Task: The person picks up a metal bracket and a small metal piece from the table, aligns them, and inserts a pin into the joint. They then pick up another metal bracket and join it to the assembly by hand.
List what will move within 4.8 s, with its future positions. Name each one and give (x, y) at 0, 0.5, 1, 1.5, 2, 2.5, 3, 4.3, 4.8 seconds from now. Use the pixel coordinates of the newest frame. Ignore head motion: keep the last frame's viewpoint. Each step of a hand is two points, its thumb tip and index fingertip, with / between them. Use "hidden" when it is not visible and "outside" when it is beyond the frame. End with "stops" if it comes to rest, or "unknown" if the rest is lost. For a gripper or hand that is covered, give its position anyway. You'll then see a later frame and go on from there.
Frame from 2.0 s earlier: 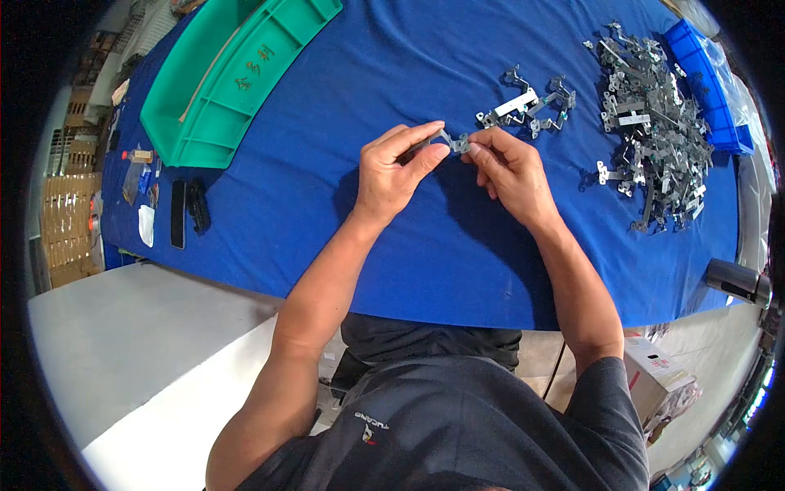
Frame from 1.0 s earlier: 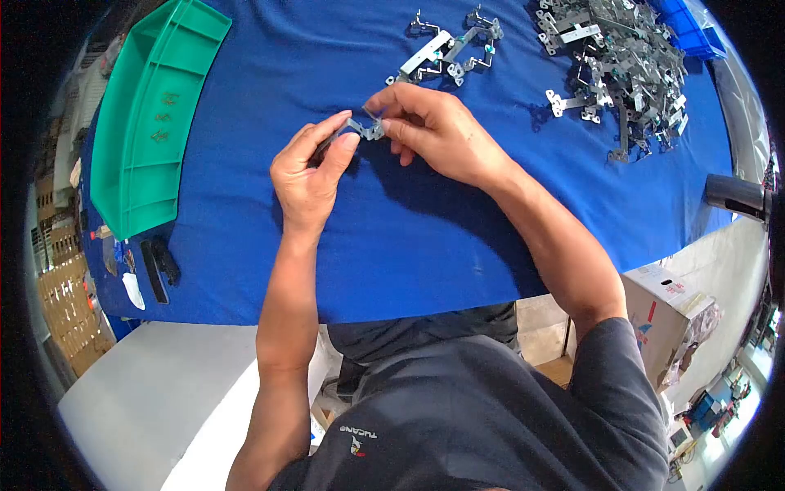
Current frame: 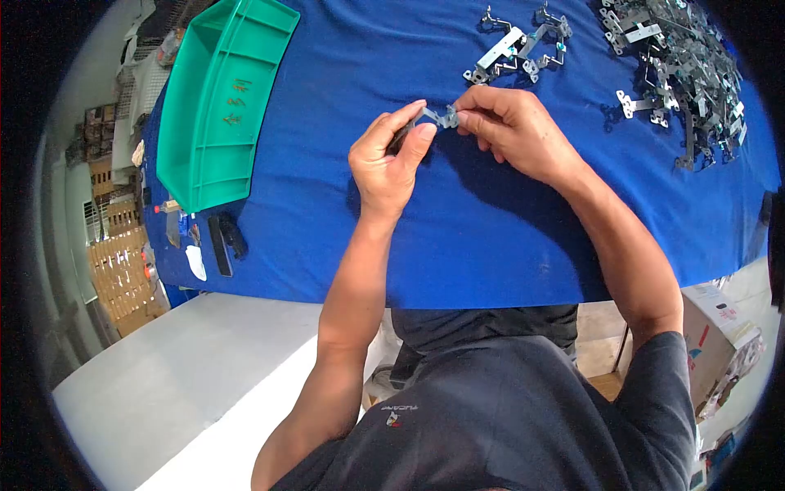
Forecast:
metal hinge bracket: (427, 115) (444, 126) (422, 112) (420, 112) (423, 108) (428, 111) (434, 121) (440, 123) (419, 113)
left hand: (432, 125)/(419, 104) (446, 138)/(440, 114) (425, 123)/(415, 103) (427, 123)/(413, 104) (434, 124)/(419, 102) (432, 127)/(424, 109) (438, 138)/(429, 118) (447, 141)/(437, 121) (426, 127)/(416, 113)
right hand: (459, 118)/(458, 120) (464, 104)/(460, 112) (460, 118)/(457, 120) (460, 118)/(457, 121) (461, 114)/(458, 115) (461, 114)/(457, 116) (472, 83)/(462, 92) (460, 108)/(455, 113) (459, 118)/(458, 122)

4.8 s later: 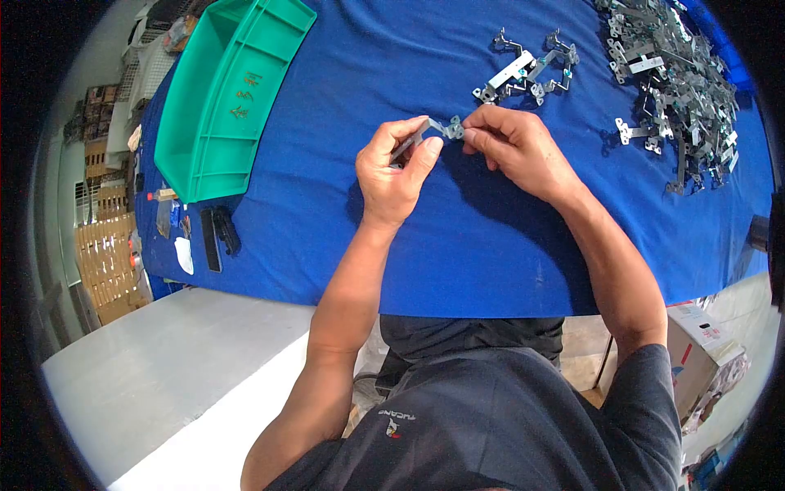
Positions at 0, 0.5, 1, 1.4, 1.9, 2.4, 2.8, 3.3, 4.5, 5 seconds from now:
metal hinge bracket: (430, 125) (438, 126) (440, 129) (437, 125) (449, 138) (440, 128) (451, 138) (431, 123) (432, 122) (438, 125)
left hand: (436, 139)/(427, 125) (441, 145)/(433, 126) (444, 146)/(437, 129) (440, 142)/(433, 124) (454, 154)/(446, 135) (442, 146)/(435, 127) (454, 157)/(448, 137) (435, 139)/(429, 121) (437, 138)/(428, 122) (441, 142)/(434, 126)
right hand: (468, 133)/(466, 137) (470, 129)/(466, 133) (479, 109)/(472, 114) (469, 133)/(466, 133) (481, 111)/(472, 114) (471, 128)/(465, 128) (477, 117)/(470, 121) (469, 132)/(465, 137) stops

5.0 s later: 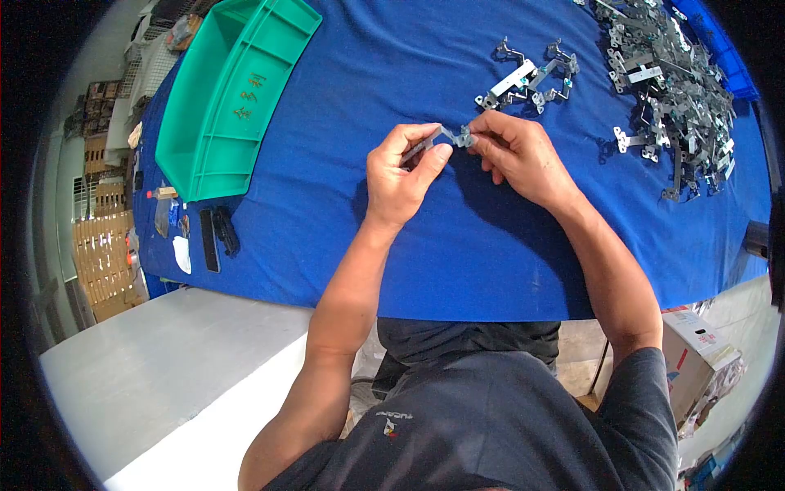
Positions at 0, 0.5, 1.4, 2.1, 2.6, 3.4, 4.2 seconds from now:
metal hinge bracket: (440, 131) (450, 142) (444, 135) (439, 131) (454, 145) (445, 136) (441, 130)
left hand: (443, 148)/(437, 132) (453, 158)/(446, 141) (447, 151)/(441, 134) (443, 148)/(436, 131) (456, 161)/(451, 144) (448, 151)/(443, 134) (442, 147)/(439, 132)
right hand: (471, 138)/(470, 138) (481, 121)/(471, 123) (474, 131)/(466, 130) (472, 139)/(469, 142) (476, 130)/(470, 131) (474, 127)/(464, 126) (473, 138)/(467, 137)

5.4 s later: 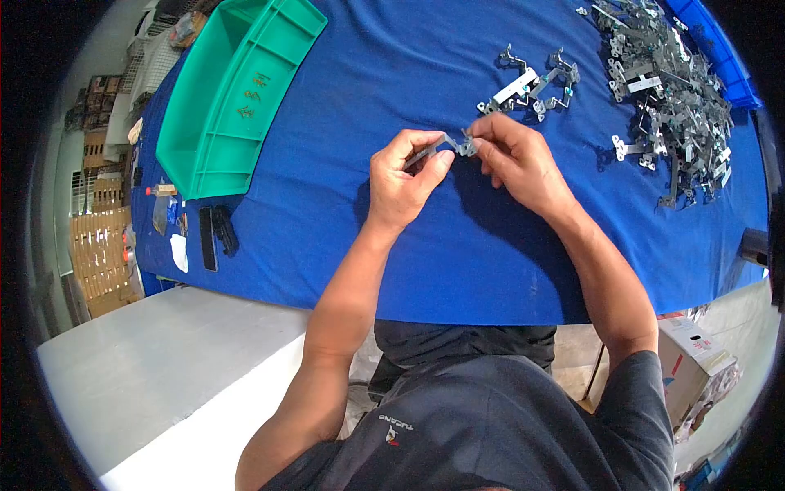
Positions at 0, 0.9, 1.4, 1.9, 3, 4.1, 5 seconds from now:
right hand: (476, 140)/(471, 143) (473, 146)/(471, 146) (476, 135)/(468, 133) (477, 136)/(475, 142) (485, 123)/(480, 130) (486, 122)/(480, 129) (476, 136)/(466, 135)

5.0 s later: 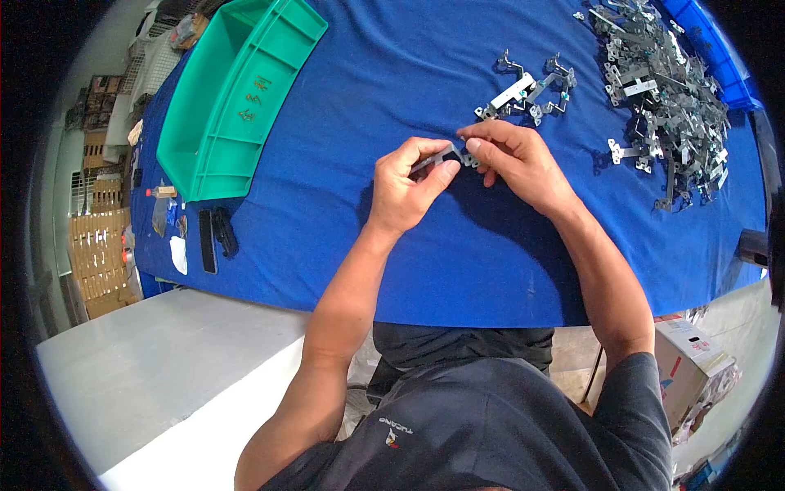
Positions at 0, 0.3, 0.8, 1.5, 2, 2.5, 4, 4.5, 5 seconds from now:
left hand: (452, 166)/(448, 149) (447, 160)/(442, 145) (442, 154)/(437, 140) (456, 168)/(451, 153) (444, 156)/(439, 140) (453, 166)/(449, 149) (438, 158)/(436, 139) (445, 161)/(440, 141) (449, 167)/(444, 148)

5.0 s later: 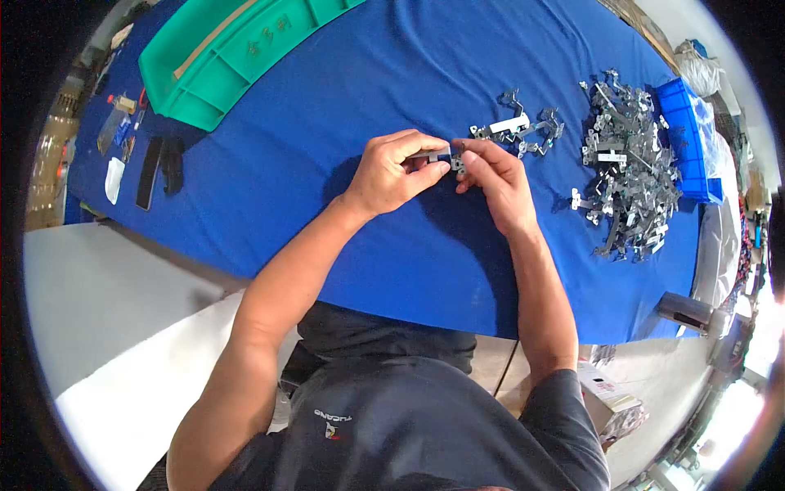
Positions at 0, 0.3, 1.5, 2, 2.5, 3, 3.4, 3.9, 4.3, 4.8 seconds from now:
metal hinge bracket: (443, 157) (437, 150) (436, 150) (440, 158) (431, 144) (436, 149) (441, 164) (437, 150) (442, 162) (434, 146)
left hand: (443, 167)/(445, 149) (438, 161)/(439, 142) (438, 163)/(438, 145) (441, 170)/(444, 152) (432, 152)/(431, 135) (436, 160)/(438, 143) (441, 173)/(446, 158) (439, 161)/(440, 144) (444, 171)/(448, 156) (438, 157)/(437, 142)

